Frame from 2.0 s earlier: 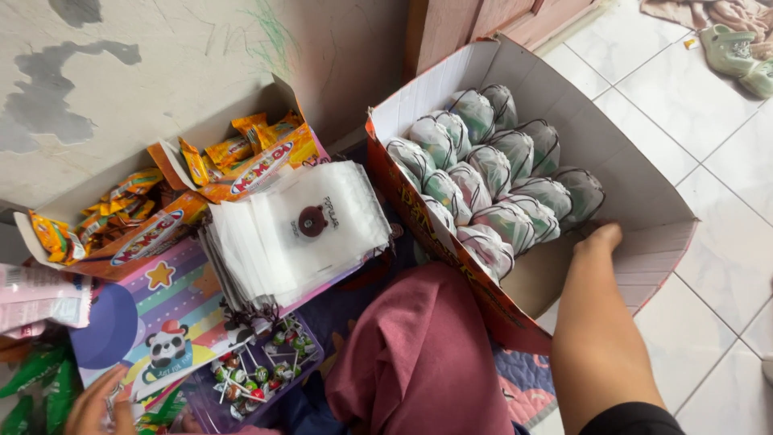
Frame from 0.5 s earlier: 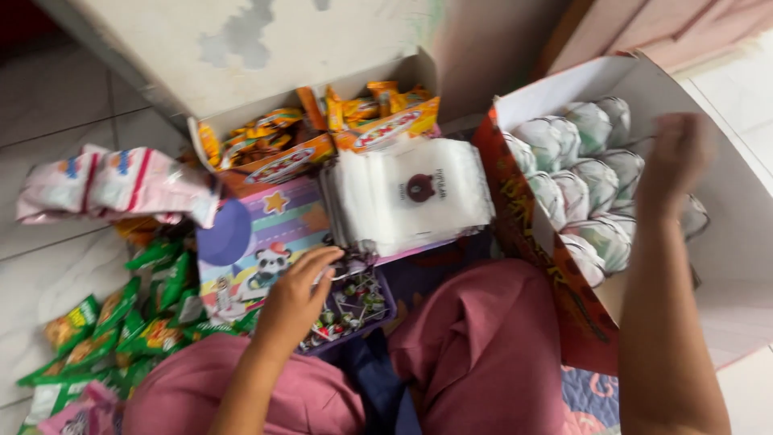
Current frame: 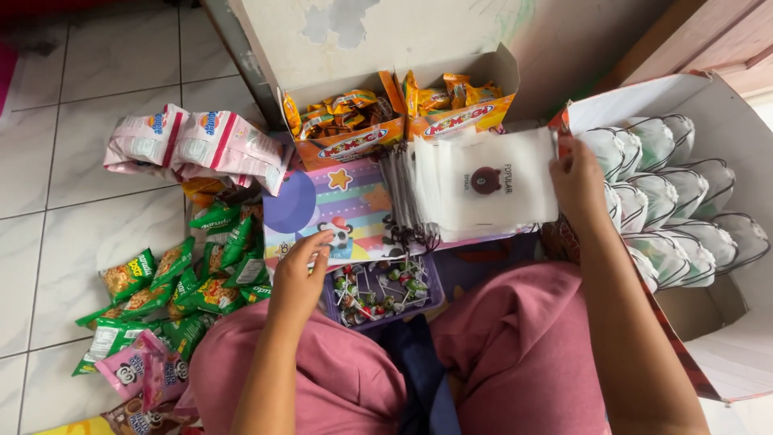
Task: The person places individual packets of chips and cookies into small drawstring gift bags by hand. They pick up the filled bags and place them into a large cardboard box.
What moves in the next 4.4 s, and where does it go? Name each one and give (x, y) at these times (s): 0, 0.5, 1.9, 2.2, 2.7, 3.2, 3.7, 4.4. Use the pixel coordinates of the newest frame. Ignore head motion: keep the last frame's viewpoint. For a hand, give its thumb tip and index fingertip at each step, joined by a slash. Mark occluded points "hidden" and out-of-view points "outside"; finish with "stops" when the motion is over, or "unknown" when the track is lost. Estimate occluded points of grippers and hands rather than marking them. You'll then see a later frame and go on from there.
translucent drawstring bag with brown bear print: (493, 182) (394, 172) (330, 214) stops
green Garuda Rosta snack packet: hidden hidden hidden (238, 229) (202, 227) (367, 336) (351, 331) (362, 337)
left hand: (325, 254)/(333, 231) (333, 246)/(354, 241) (208, 208)/(206, 193) (249, 243)/(229, 234) (208, 239)/(189, 229) (371, 386)/(336, 340) (318, 328)/(326, 291) (316, 313)/(321, 317)
right hand: (550, 164)/(561, 143) (431, 150)/(415, 134) (333, 286)/(326, 251) (358, 304)/(344, 289) (380, 312)/(365, 300) (381, 304)/(369, 283) (362, 383)/(331, 377) (400, 307)/(407, 324)

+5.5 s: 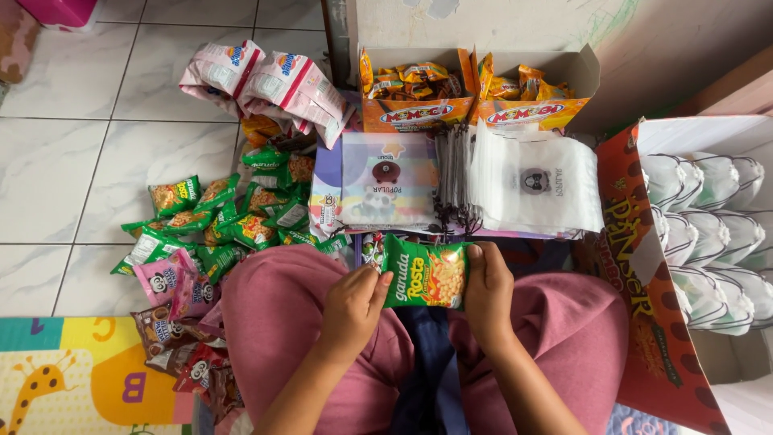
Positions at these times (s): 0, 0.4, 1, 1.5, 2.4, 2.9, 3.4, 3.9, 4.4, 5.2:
green Garuda Rosta snack packet: (425, 274) (414, 251) (395, 274) (397, 270) (410, 264) (545, 124) (528, 117) stops
pink Hello Panda cookie packet: (193, 288) (193, 288) (193, 288) (193, 288) (193, 288) (193, 288) (193, 288) (193, 288) (296, 250) (450, 283)
left hand: (388, 277)/(372, 297) (353, 274)/(377, 254) (410, 279)/(384, 276) (402, 268)/(390, 265) (409, 277)/(396, 256) (327, 252)/(326, 233) (159, 265)/(156, 255) (183, 280)/(172, 292) (295, 254)/(277, 249) (417, 266)/(418, 279)
right hand: (475, 249)/(471, 266) (468, 256)/(455, 267) (407, 279)/(409, 247) (407, 281)/(411, 253) (419, 272)/(426, 249) (551, 129)/(562, 119) (558, 132)/(588, 109) (490, 239)/(488, 226) (456, 254)/(452, 238) (482, 253)/(486, 266)

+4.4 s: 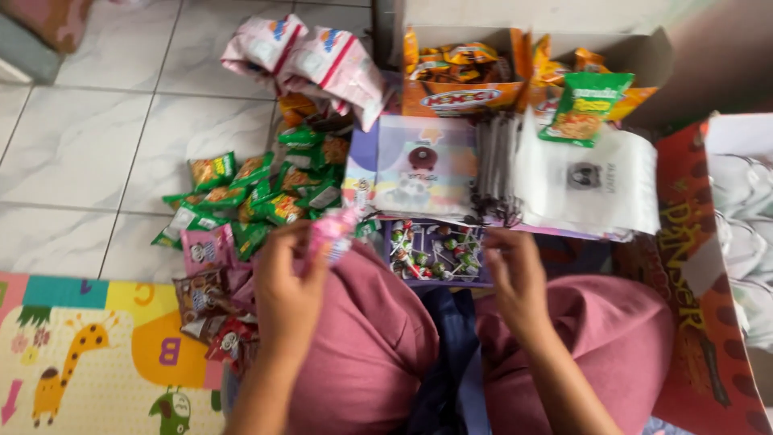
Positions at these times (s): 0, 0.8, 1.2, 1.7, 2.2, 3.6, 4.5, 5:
pink Hello Panda cookie packet: (331, 236) (488, 280) (486, 275) (491, 281) (507, 291) (504, 279) (588, 148) (570, 150)
left hand: (331, 240)/(313, 233) (454, 261)/(453, 274) (475, 290)/(464, 300) (474, 296)/(447, 314) (497, 316)/(483, 289) (509, 265)/(502, 251) (432, 174)/(435, 165) (445, 173)/(449, 169)
right hand: (493, 250)/(490, 233) (524, 252)/(527, 266) (528, 248)/(524, 256) (532, 248)/(530, 260) (532, 259)/(532, 265) (513, 290)/(510, 263) (593, 160)/(605, 126) (580, 32)/(587, 33)

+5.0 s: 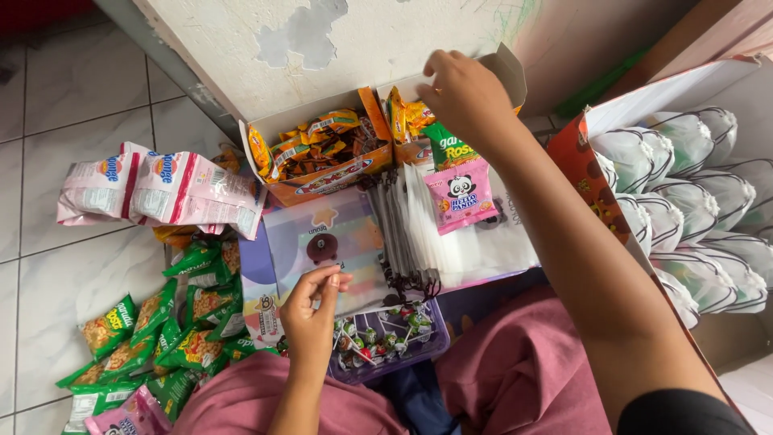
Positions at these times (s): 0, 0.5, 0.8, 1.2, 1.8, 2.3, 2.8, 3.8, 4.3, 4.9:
small orange Momogi snack packet: hidden (392, 101) (368, 376) (387, 408) (398, 404) (397, 406) (390, 411) (389, 409) (398, 397) (413, 377)
left hand: (336, 279)/(339, 271) (336, 284)/(341, 276) (326, 294)/(374, 271) (375, 314)/(377, 285) (378, 317)/(400, 287) (378, 323)/(395, 286) (379, 312)/(394, 285) (381, 319)/(389, 282) (389, 325)/(406, 285) (404, 325)/(404, 300)
right hand: (420, 85)/(429, 80) (408, 73)/(419, 80) (416, 326)/(407, 323) (436, 331)/(428, 313) (430, 306)/(435, 303) (443, 293)/(439, 299) (436, 299)/(433, 305) (440, 289)/(439, 298) (462, 281)/(449, 293) (455, 279)/(458, 284)

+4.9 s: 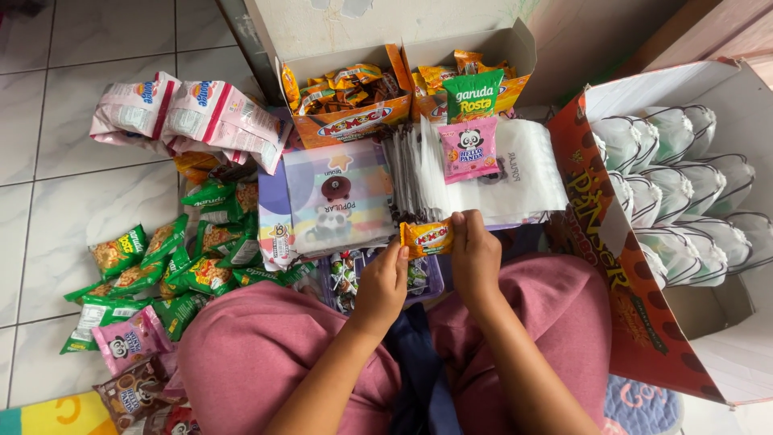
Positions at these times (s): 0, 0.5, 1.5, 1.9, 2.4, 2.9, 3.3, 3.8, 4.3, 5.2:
translucent drawstring bag with brown bear print: (338, 195) (338, 195) (338, 195) (338, 195) (338, 195) (338, 195) (331, 197) (323, 221) (343, 227) (363, 249)
green Garuda Rosta snack packet: (473, 97) (473, 97) (473, 97) (473, 97) (473, 97) (473, 97) (462, 93) (416, 258) (405, 275) (392, 268)
small orange Momogi snack packet: (428, 238) (482, 189) (488, 193) stops
left hand: (406, 255)/(408, 237) (364, 229)/(377, 208) (345, 234)/(346, 211) (357, 248)/(360, 222) (334, 249)/(341, 240) (337, 247)/(341, 238) (338, 247)/(340, 237) (353, 265)/(348, 261) (377, 278)/(371, 284) (418, 308)/(412, 316)
right hand: (456, 217)/(458, 224) (508, 162)/(512, 179) (381, 261)/(379, 258) (381, 265)/(373, 260) (462, 188)/(453, 181) (487, 106)/(482, 58) (478, 97)/(466, 79) (428, 258)/(432, 224) (411, 282)/(427, 255) (408, 288)/(412, 260)

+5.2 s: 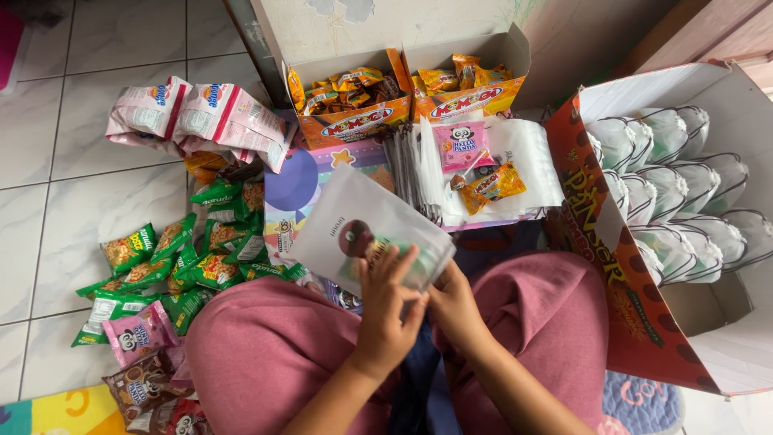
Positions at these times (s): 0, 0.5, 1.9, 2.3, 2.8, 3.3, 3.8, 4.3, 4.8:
translucent drawstring bag with brown bear print: (368, 238) (406, 275) (411, 282) (410, 281) (351, 210) (365, 221) (370, 224) (399, 244) (410, 264)
green Garuda Rosta snack packet: (396, 260) (394, 277) (390, 257) (385, 254) (309, 209) (321, 213) (327, 213) (363, 224) (382, 235)
small orange Momogi snack packet: (490, 187) (490, 187) (490, 187) (490, 187) (490, 187) (485, 191) (484, 193) (438, 240) (383, 294)
left hand: (421, 295)/(415, 302) (351, 244)/(359, 224) (375, 280)/(378, 251) (371, 276)/(373, 256) (314, 222)/(320, 221) (327, 229)/(330, 221) (331, 231)/(333, 227) (357, 243)/(356, 236) (365, 247)/(372, 246)
right hand: (411, 278)/(415, 252) (444, 263)/(445, 241) (438, 241)/(435, 227) (453, 221)/(446, 209) (493, 204)/(481, 176) (498, 209)/(493, 174) (490, 200)/(503, 176) (477, 235)/(469, 219) (438, 241)/(417, 229)

